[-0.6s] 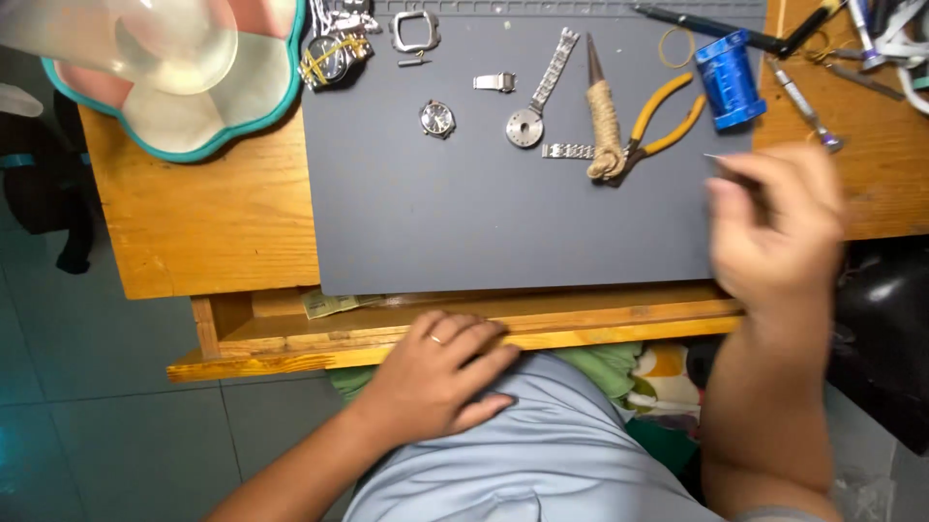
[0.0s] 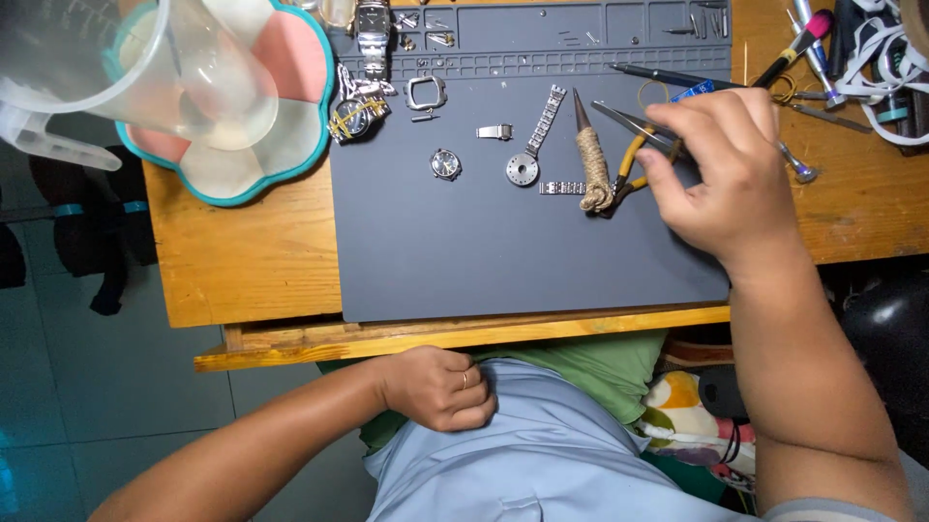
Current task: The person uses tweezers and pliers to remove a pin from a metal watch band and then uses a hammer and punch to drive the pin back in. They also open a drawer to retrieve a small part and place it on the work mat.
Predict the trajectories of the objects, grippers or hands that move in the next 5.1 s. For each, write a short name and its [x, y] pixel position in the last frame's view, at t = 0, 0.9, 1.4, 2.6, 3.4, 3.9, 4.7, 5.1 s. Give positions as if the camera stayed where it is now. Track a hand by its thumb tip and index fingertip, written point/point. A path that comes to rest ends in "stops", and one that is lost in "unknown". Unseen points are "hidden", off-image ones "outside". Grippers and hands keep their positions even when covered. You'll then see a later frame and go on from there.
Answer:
metal tweezers: [639, 128] [619, 135] hidden [594, 97] hidden hidden hidden hidden
small round silver watch case: [446, 164] [446, 164] hidden [435, 168] [460, 149] [478, 135] stops
short silver watch band piece: [562, 187] [562, 187] hidden [533, 171] [541, 59] [510, 111] [490, 101] [491, 91]
left hand: [486, 407]/[489, 397] [516, 368]/[537, 345] [511, 218]/[470, 204] [437, 186]/[411, 162] [452, 188]/[438, 166] [476, 145]/[484, 127] [481, 163]/[480, 142] [483, 155]/[488, 126]
right hand: [647, 140]/[654, 110] [592, 130]/[588, 104] [519, 208]/[515, 181] [562, 181]/[580, 191] [563, 100]/[563, 94] [538, 131]/[535, 118] [504, 143]/[512, 146] [499, 142]/[508, 134]

